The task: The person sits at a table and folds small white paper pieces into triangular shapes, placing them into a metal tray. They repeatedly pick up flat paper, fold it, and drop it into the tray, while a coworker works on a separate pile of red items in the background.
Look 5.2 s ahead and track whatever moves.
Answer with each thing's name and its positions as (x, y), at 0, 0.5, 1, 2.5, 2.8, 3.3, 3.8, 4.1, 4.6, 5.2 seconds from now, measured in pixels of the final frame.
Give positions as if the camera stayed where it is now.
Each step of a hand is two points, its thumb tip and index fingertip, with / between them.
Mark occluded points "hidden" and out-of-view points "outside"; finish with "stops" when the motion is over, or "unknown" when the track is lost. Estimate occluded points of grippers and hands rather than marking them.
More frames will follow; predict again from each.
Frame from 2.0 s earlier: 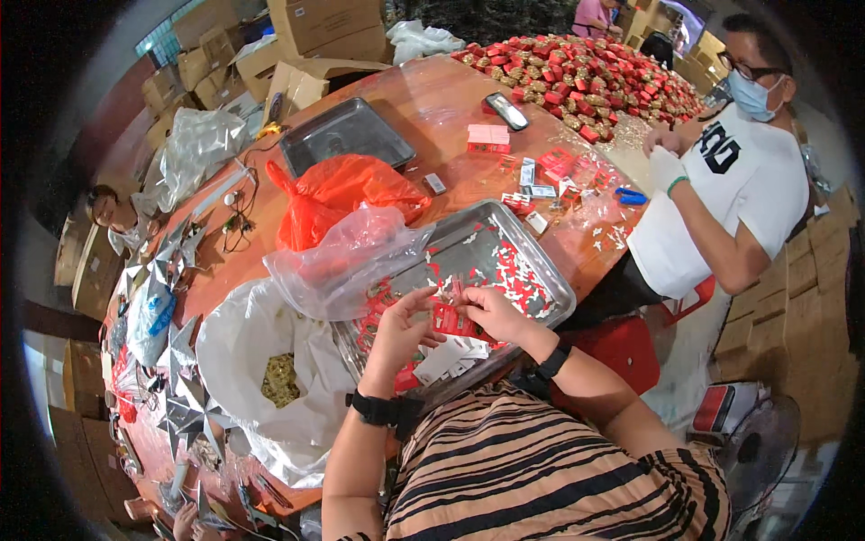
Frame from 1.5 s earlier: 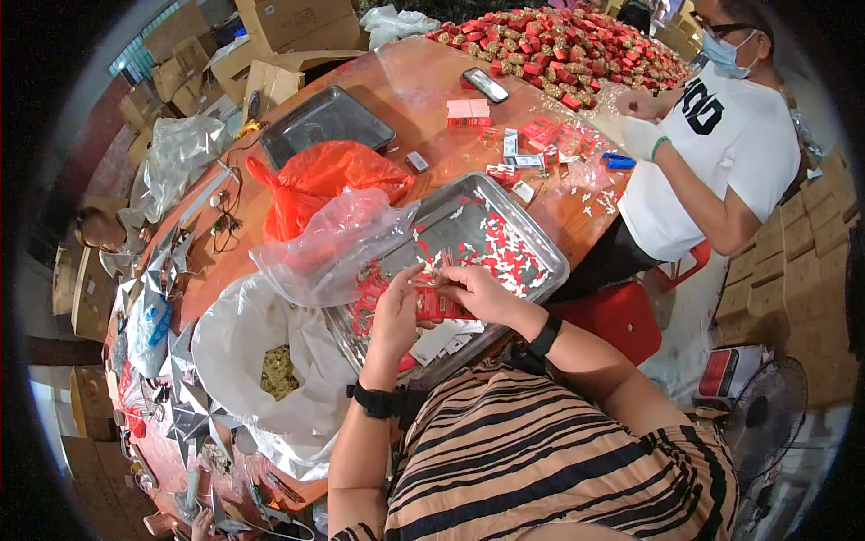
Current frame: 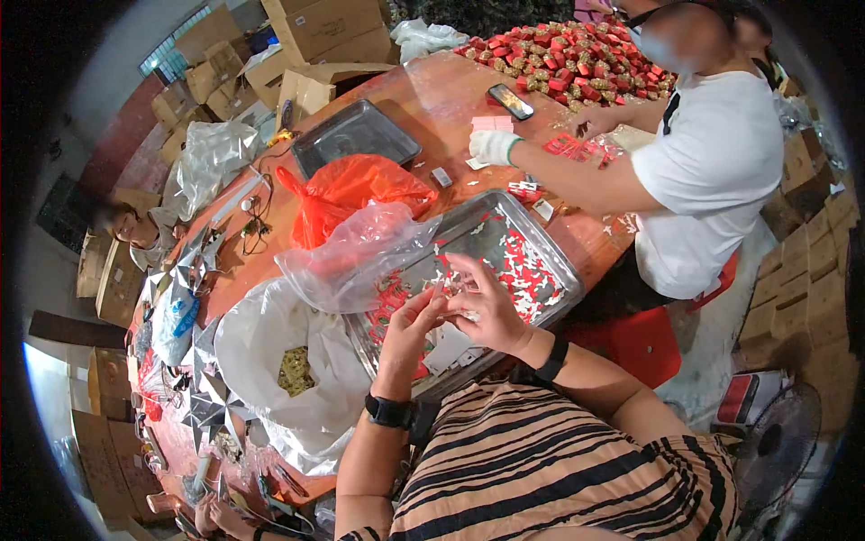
red and white paper card: (447, 291) (490, 296) (524, 273) (508, 230) stops
left hand: (439, 301)/(442, 287) (451, 310)/(452, 305) (483, 298)/(483, 292) (431, 293)/(422, 303) (463, 287)/(456, 295) (469, 297)/(463, 295) (467, 299)/(459, 294) (468, 299)/(460, 296) stops
right hand: (451, 314)/(454, 307) (487, 301)/(486, 292) (535, 277)/(535, 260) (479, 293)/(481, 293) (482, 301)/(481, 289) (487, 288)/(483, 264) (491, 287)/(481, 270) (484, 286)/(477, 269) (491, 290)/(481, 274) (494, 295)/(486, 275)

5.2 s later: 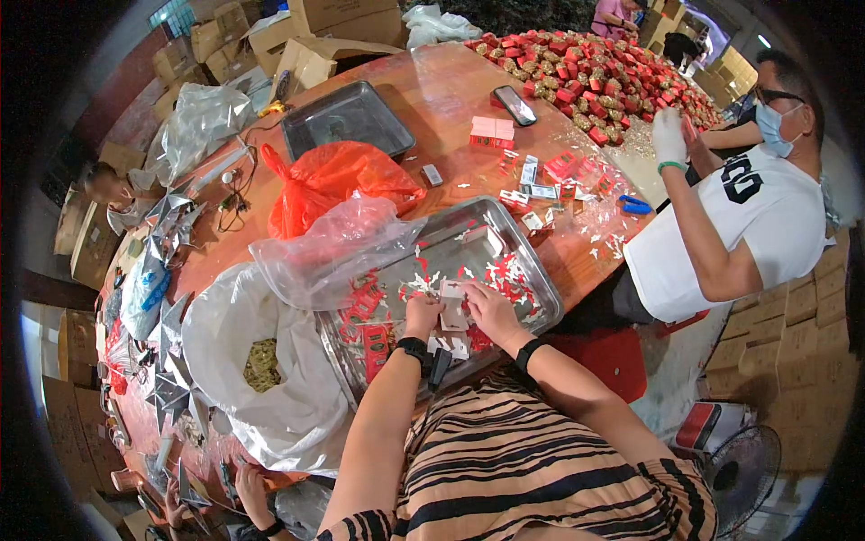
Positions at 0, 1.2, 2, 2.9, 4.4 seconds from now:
red and white paper card: (454, 306) (479, 313) (444, 287) (465, 293) (475, 250)
left hand: (444, 306)/(439, 305) (408, 299)/(408, 296) (421, 300)/(421, 299) (444, 319)/(443, 317) (448, 321)/(462, 296)
right hand: (471, 305)/(465, 285) (480, 312)/(482, 318) (454, 290)/(456, 298) (478, 297)/(478, 302) (453, 329)/(453, 322)

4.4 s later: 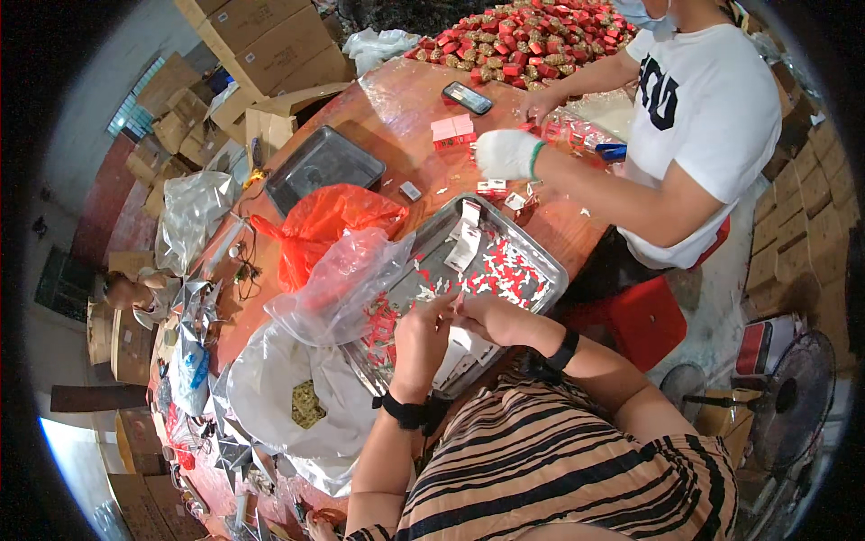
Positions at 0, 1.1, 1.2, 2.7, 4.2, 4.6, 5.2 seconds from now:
red and white paper card: (451, 310) (473, 298) (471, 296) (461, 304) (446, 331) (438, 334) (436, 329)
left hand: (450, 320)/(454, 295) (467, 303)/(467, 300) (468, 302)/(466, 303) (434, 320)/(416, 305) (418, 321)/(418, 322) (411, 331)/(417, 315) (414, 329)/(416, 309)
right hand: (461, 326)/(461, 320) (476, 309)/(477, 285) (477, 309)/(477, 284) (487, 319)/(482, 297) (473, 323)/(471, 318) (465, 330)/(464, 324) (464, 335)/(460, 328)

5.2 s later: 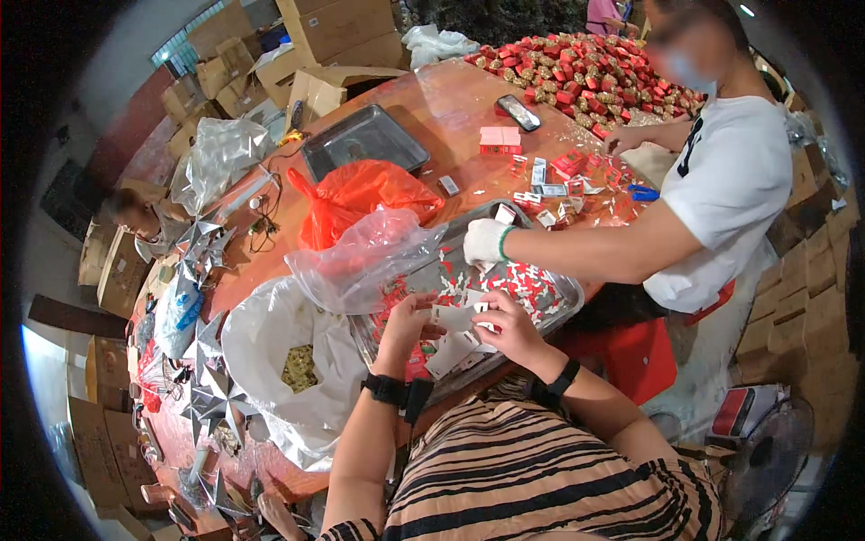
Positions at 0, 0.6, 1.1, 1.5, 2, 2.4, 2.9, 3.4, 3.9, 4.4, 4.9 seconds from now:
red and white paper card: (456, 318) (451, 324) (455, 299) (475, 277) (499, 279) (524, 289) (575, 211) (581, 219) stops
left hand: (431, 314)/(435, 297) (426, 317)/(424, 294) (454, 311)/(461, 283) (451, 286)/(441, 270) (487, 299)/(484, 270) (506, 302)/(506, 303) (454, 324)/(446, 316) (403, 327)/(395, 317) (397, 321)/(397, 315) (404, 320)/(403, 317) (404, 318)/(400, 318)
right hand: (480, 330)/(478, 322) (478, 340)/(475, 329) (477, 322)/(477, 311) (486, 307)/(491, 293) (501, 294)/(516, 262) (520, 305)/(519, 297) (565, 236)/(569, 215) (498, 320)/(500, 298) (502, 310)/(502, 287) (501, 298)/(499, 300) (488, 316)/(491, 297)

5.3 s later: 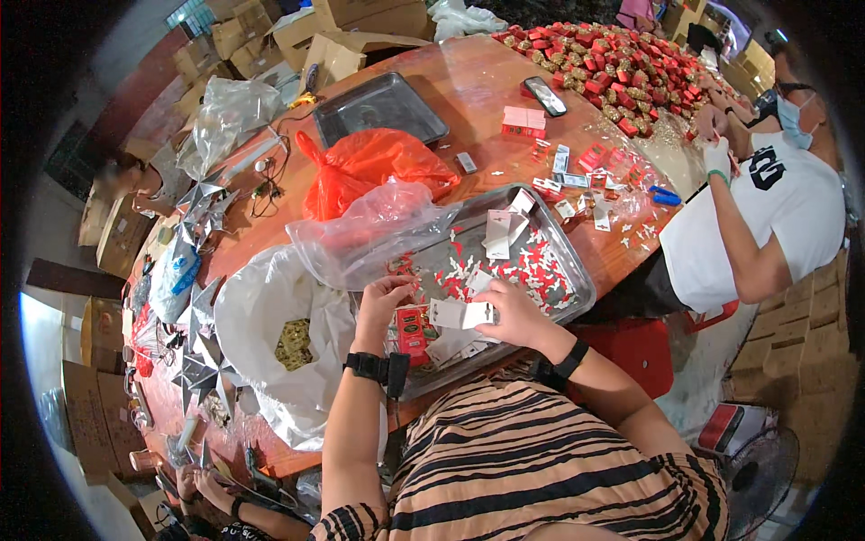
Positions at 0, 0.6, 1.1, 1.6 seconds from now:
red and white paper card: (461, 314) (456, 305) (465, 286) (465, 293)
left hand: (409, 285)/(413, 282) (425, 296)/(427, 285) (429, 299)/(428, 280) (447, 285)/(440, 258)
right hand: (480, 329)/(478, 306) (478, 321)/(477, 296) (482, 307)/(485, 280) (473, 310)/(482, 280)

